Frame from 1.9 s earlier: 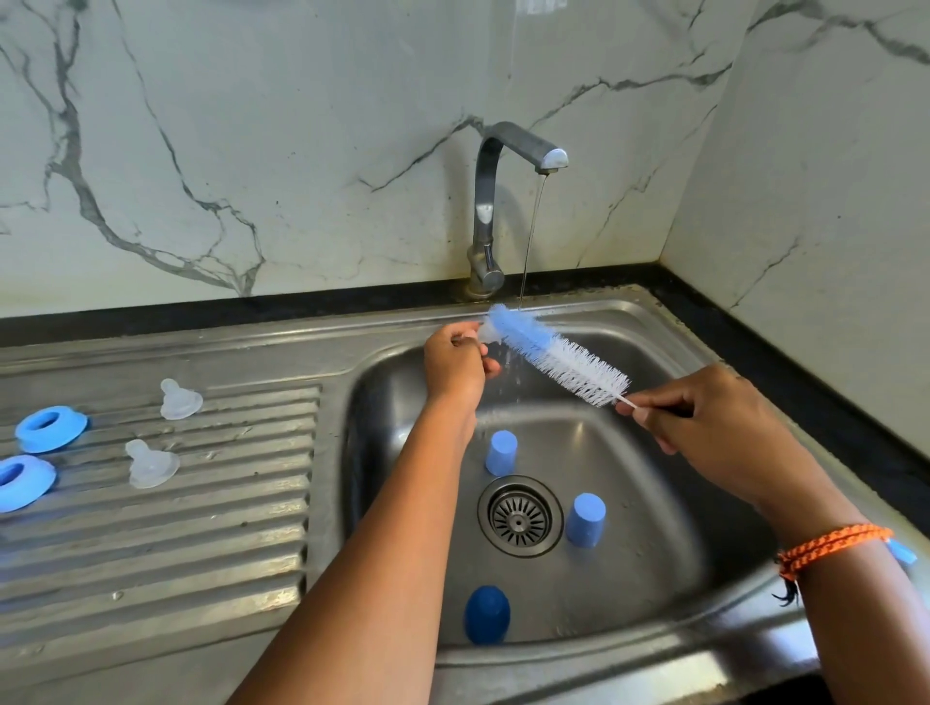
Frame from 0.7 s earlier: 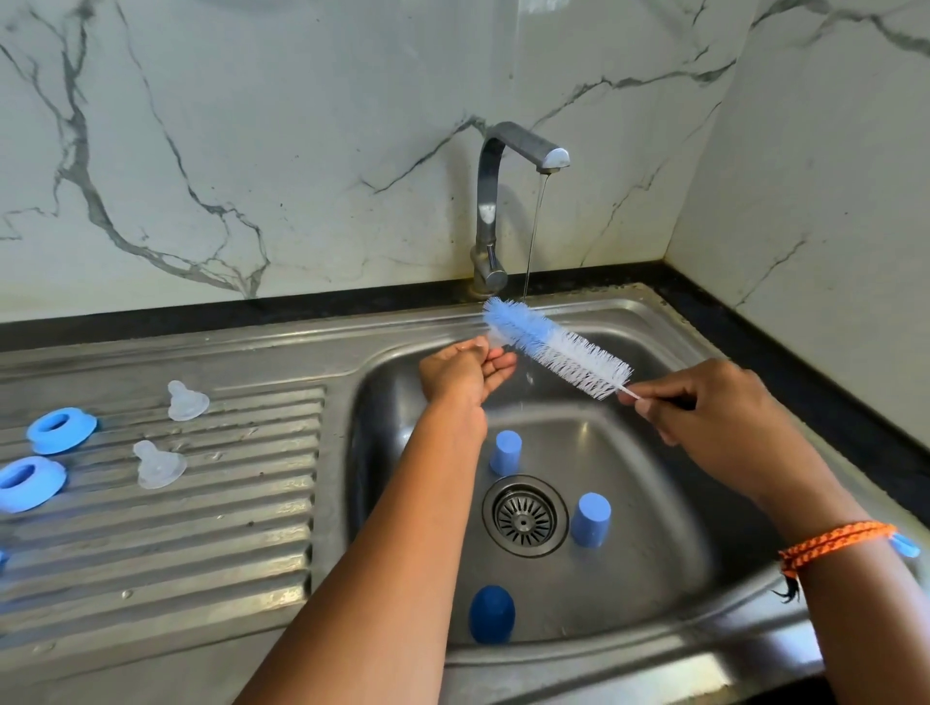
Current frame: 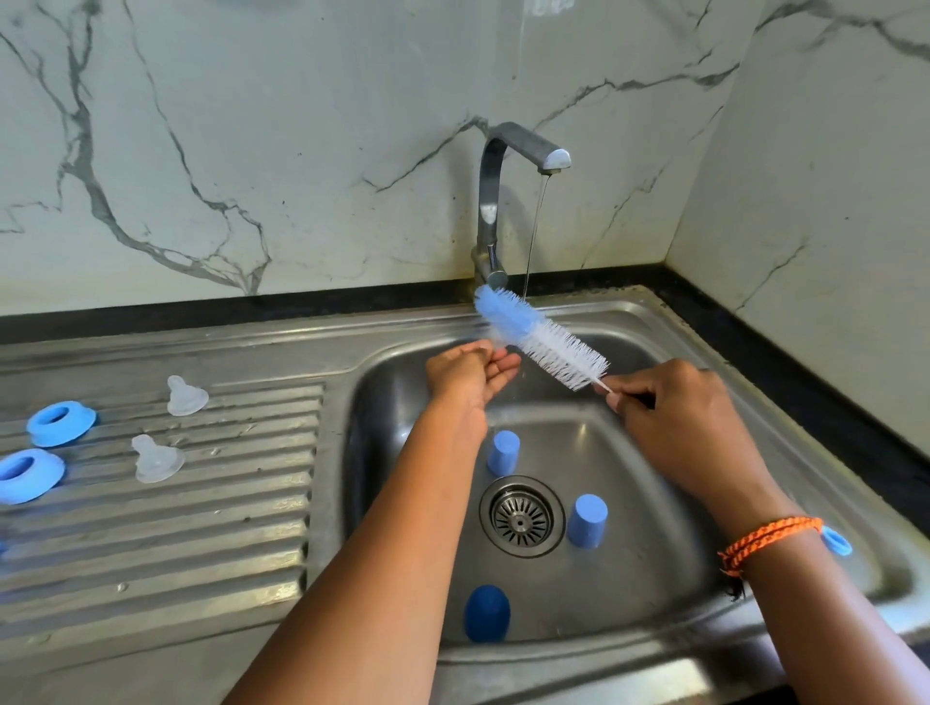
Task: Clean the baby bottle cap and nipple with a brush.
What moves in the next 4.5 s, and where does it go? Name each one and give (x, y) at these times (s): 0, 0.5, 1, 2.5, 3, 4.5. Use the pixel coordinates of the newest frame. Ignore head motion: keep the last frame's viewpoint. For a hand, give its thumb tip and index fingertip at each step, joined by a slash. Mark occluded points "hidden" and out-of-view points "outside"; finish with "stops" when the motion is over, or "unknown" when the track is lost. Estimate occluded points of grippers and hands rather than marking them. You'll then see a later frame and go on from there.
blue and white bottle brush: (562, 353) (573, 360) (573, 345) (574, 360) (574, 345) (572, 376)
clear baby bottle nipple: (497, 340) (525, 344) (528, 346) (491, 335) (550, 365) (468, 333)
left hand: (490, 352)/(498, 349) (512, 350)/(519, 349) (511, 354)/(517, 352) (485, 349)/(488, 345) (535, 368)/(539, 364) (464, 336)/(472, 340)
right hand: (618, 393)/(599, 380) (629, 399)/(607, 393) (631, 388)/(609, 369) (635, 398)/(616, 383) (632, 388)/(610, 370) (638, 411)/(615, 404)

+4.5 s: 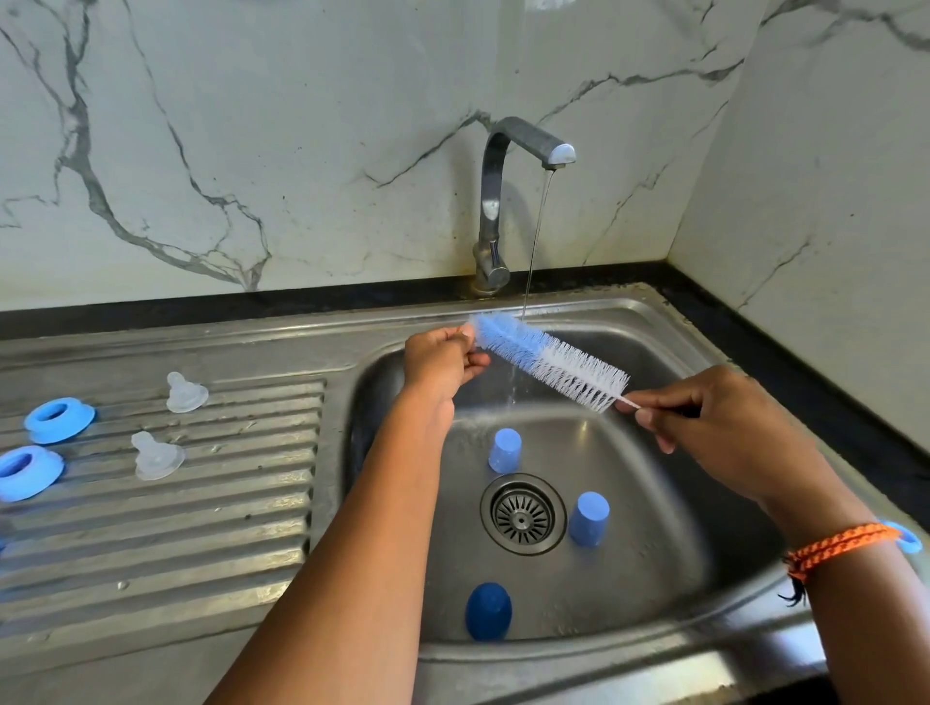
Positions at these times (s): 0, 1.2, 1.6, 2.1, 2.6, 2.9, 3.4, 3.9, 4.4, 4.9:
blue and white bottle brush: (575, 374) (586, 365) (582, 371) (570, 374) (588, 367) (587, 365) (575, 343) (587, 362) (571, 348) (580, 350)
clear baby bottle nipple: (469, 330) (479, 326) (484, 334) (480, 340) (482, 346) (491, 334) (532, 345) (467, 326) (534, 353) (527, 342)
left hand: (465, 333)/(474, 337) (472, 323)/(478, 337) (481, 331)/(483, 338) (477, 339)/(487, 345) (471, 337)/(479, 342) (489, 331)/(490, 336) (524, 344)/(524, 344) (466, 330)/(463, 326) (529, 353)/(529, 349) (528, 344)/(524, 336)
right hand: (641, 409)/(619, 402) (654, 402)/(647, 411) (646, 401)/(623, 395) (639, 405)/(615, 393) (656, 397)/(636, 385) (650, 398)/(630, 384) (643, 392)/(617, 369) (663, 394)/(638, 378) (641, 392)/(615, 373) (652, 395)/(625, 377)

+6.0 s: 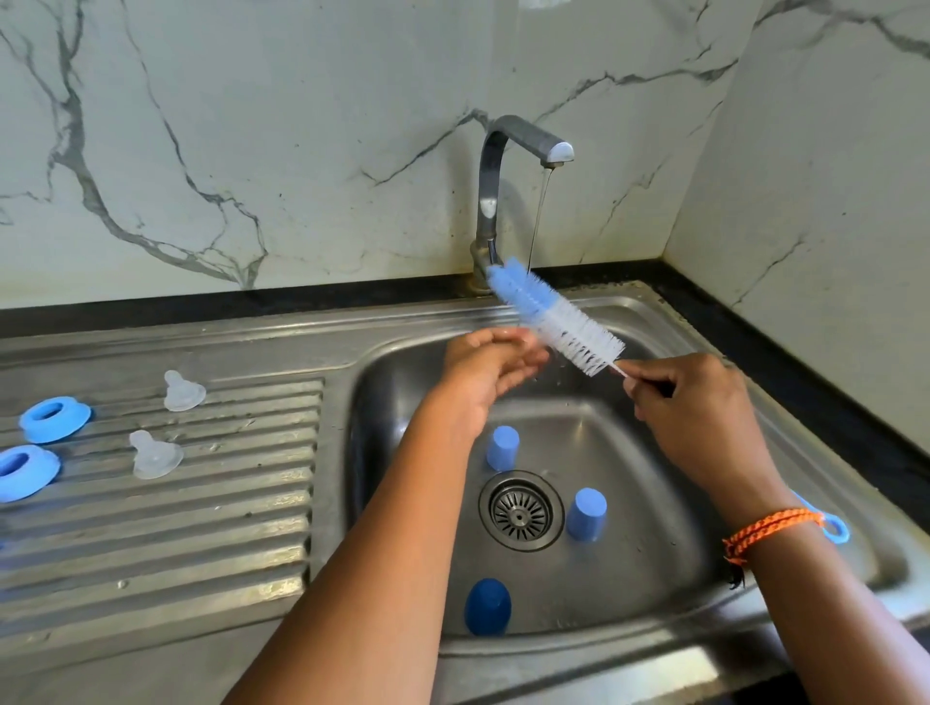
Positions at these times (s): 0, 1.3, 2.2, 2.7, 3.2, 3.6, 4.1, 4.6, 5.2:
blue and white bottle brush: (575, 334) (453, 389) (537, 384) (546, 406) (594, 356) (580, 329) (583, 329) (578, 335) (571, 338)
clear baby bottle nipple: (535, 337) (112, 509) (95, 551) stops
dark blue domed bottle cap: (487, 606) (487, 606) (487, 606) (481, 604) (493, 369) (499, 316) (534, 327) (507, 315) (489, 322)
left hand: (532, 346)/(527, 340) (117, 523)/(129, 501) (476, 421)/(480, 425) (510, 601)/(462, 588) (496, 370)/(503, 346) (500, 308)/(496, 311) (535, 326)/(523, 327) (508, 313)/(507, 319) (487, 321)/(482, 307)
right hand: (638, 382)/(614, 365) (528, 419)/(498, 408) (619, 409)/(602, 425) (619, 424)/(613, 437) (660, 391)/(646, 401) (644, 374)/(623, 351) (639, 373)/(622, 350) (643, 386)/(618, 361) (641, 388)/(622, 390)

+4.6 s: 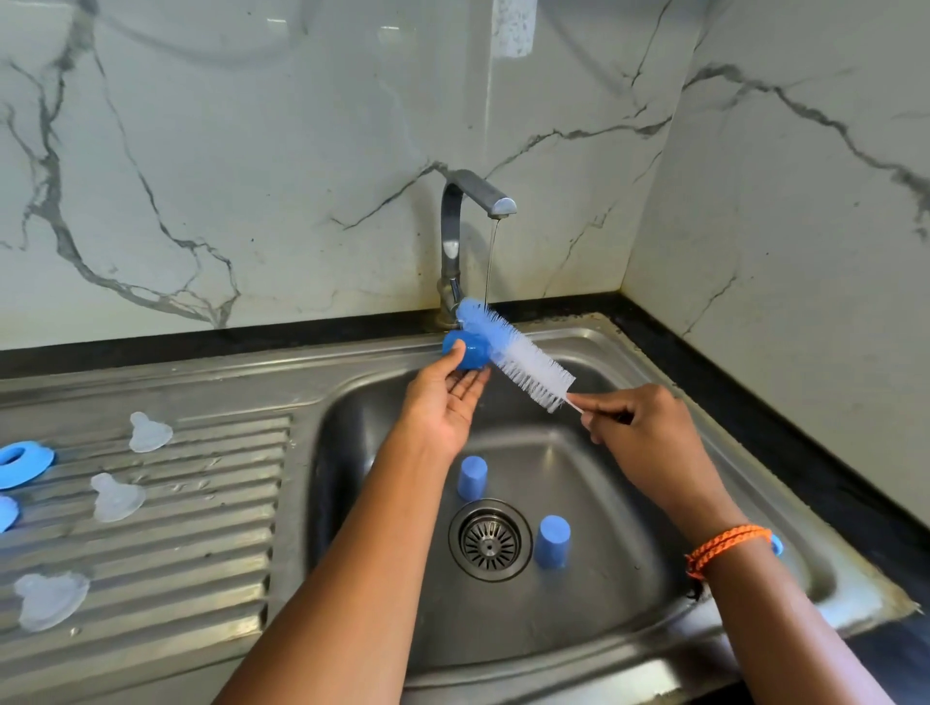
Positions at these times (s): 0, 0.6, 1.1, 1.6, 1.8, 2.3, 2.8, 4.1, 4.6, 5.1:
blue and white bottle brush: (532, 369) (525, 371) (518, 375) (518, 380) (532, 382) (531, 381) (518, 378) (526, 380) (534, 381) (525, 399)
dark blue domed bottle cap: (466, 350) (452, 357) (443, 361) (450, 362) (444, 363) (453, 362) (455, 363) (448, 361) (446, 350) (448, 367)
left hand: (470, 349)/(469, 353) (450, 356)/(447, 342) (434, 357)/(445, 343) (464, 339)/(464, 356) (463, 344)/(455, 361) (441, 345)/(451, 353) (449, 333)/(472, 347) (463, 340)/(471, 355) (446, 327)/(460, 348) (447, 332)/(445, 368)
right hand: (593, 416)/(569, 392) (591, 418)/(573, 420) (585, 419)/(564, 417) (574, 418)/(561, 425) (587, 420)/(578, 428) (587, 423)/(576, 426) (568, 417)/(554, 421) (584, 421)/(564, 422) (594, 420)/(572, 413) (594, 427)/(571, 414)

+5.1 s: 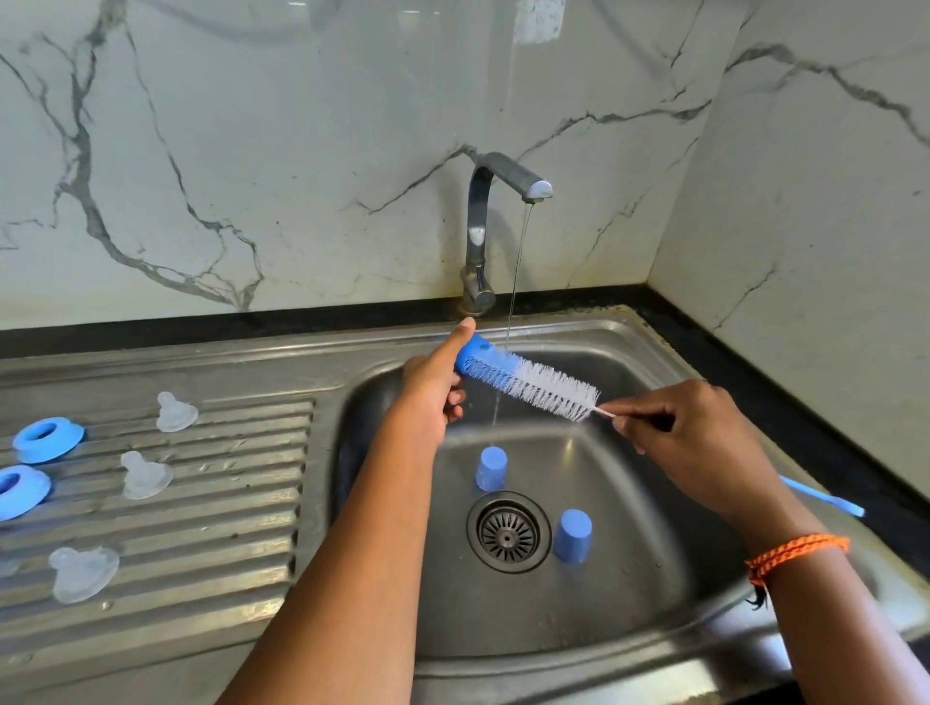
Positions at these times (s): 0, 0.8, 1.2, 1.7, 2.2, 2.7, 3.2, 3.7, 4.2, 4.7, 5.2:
blue and white bottle brush: (552, 390) (577, 382) (580, 375) (584, 375) (577, 386) (584, 391) (578, 378) (579, 387) (578, 389) (571, 397) (561, 391)
dark blue domed bottle cap: (472, 356) (491, 359) (496, 354) (489, 366) (484, 367) (493, 380) (477, 372) (482, 365) (478, 369) (474, 380) (463, 356)
left hand: (473, 320)/(468, 357) (492, 346)/(487, 360) (485, 351)/(490, 340) (481, 324)/(486, 370) (488, 346)/(481, 358) (496, 386)/(496, 370) (482, 339)/(480, 381) (483, 358)/(482, 350) (476, 396)/(487, 353) (488, 379)/(494, 360) (478, 343)/(476, 350)
right hand: (624, 421)/(600, 407) (656, 406)/(655, 407) (664, 398)/(654, 404) (679, 389)/(665, 385) (662, 401)/(649, 407) (669, 401)/(655, 404) (663, 388)/(654, 389) (657, 405)/(651, 413) (654, 406)/(648, 413) (649, 414)/(643, 423) (634, 416)/(630, 428)

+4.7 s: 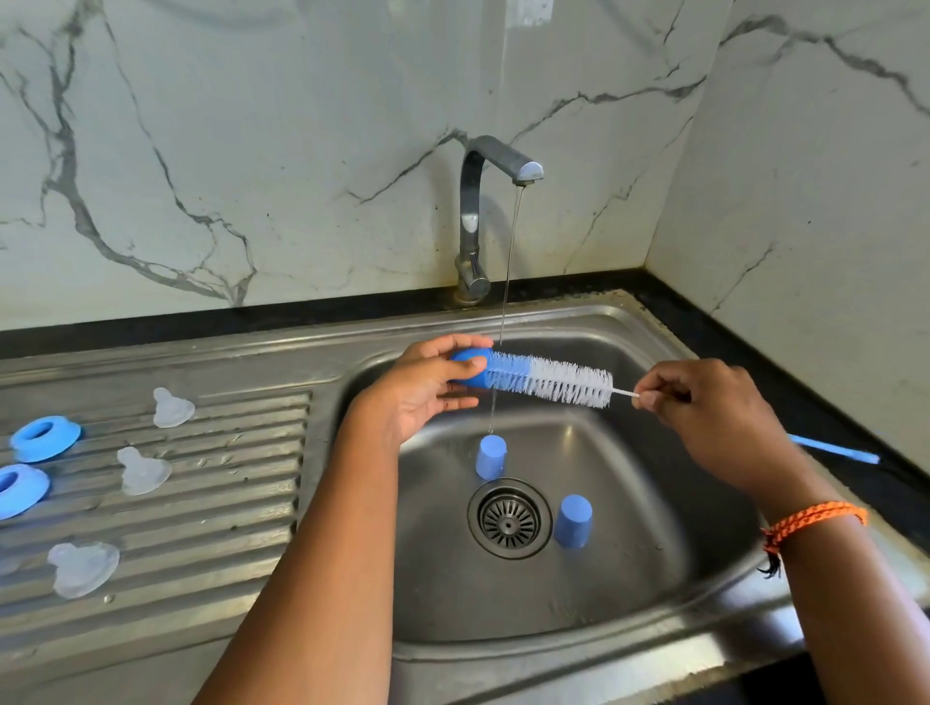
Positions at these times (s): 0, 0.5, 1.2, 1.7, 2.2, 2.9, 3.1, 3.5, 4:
blue and white bottle brush: (568, 382) (557, 376) (550, 376) (586, 363) (586, 380) (580, 380) (576, 369) (577, 369) (569, 371)
dark blue domed bottle cap: (471, 368) (459, 344) (458, 352) (486, 338) (484, 354) (488, 356) (480, 348) (482, 354) (471, 337)
left hand: (484, 367)/(490, 347) (474, 331)/(472, 338) (462, 338)/(470, 331) (487, 335)/(491, 318) (477, 327)/(476, 353) (489, 374)/(483, 335) (482, 357)/(485, 332) (468, 316)/(483, 365) (480, 347)/(458, 330)
right hand: (647, 397)/(640, 406) (631, 399)/(627, 411) (624, 398)/(618, 405) (660, 384)/(653, 394) (662, 400)/(648, 400) (654, 402)/(643, 415) (645, 387)/(634, 390) (656, 385)/(639, 378) (641, 397)/(629, 412)

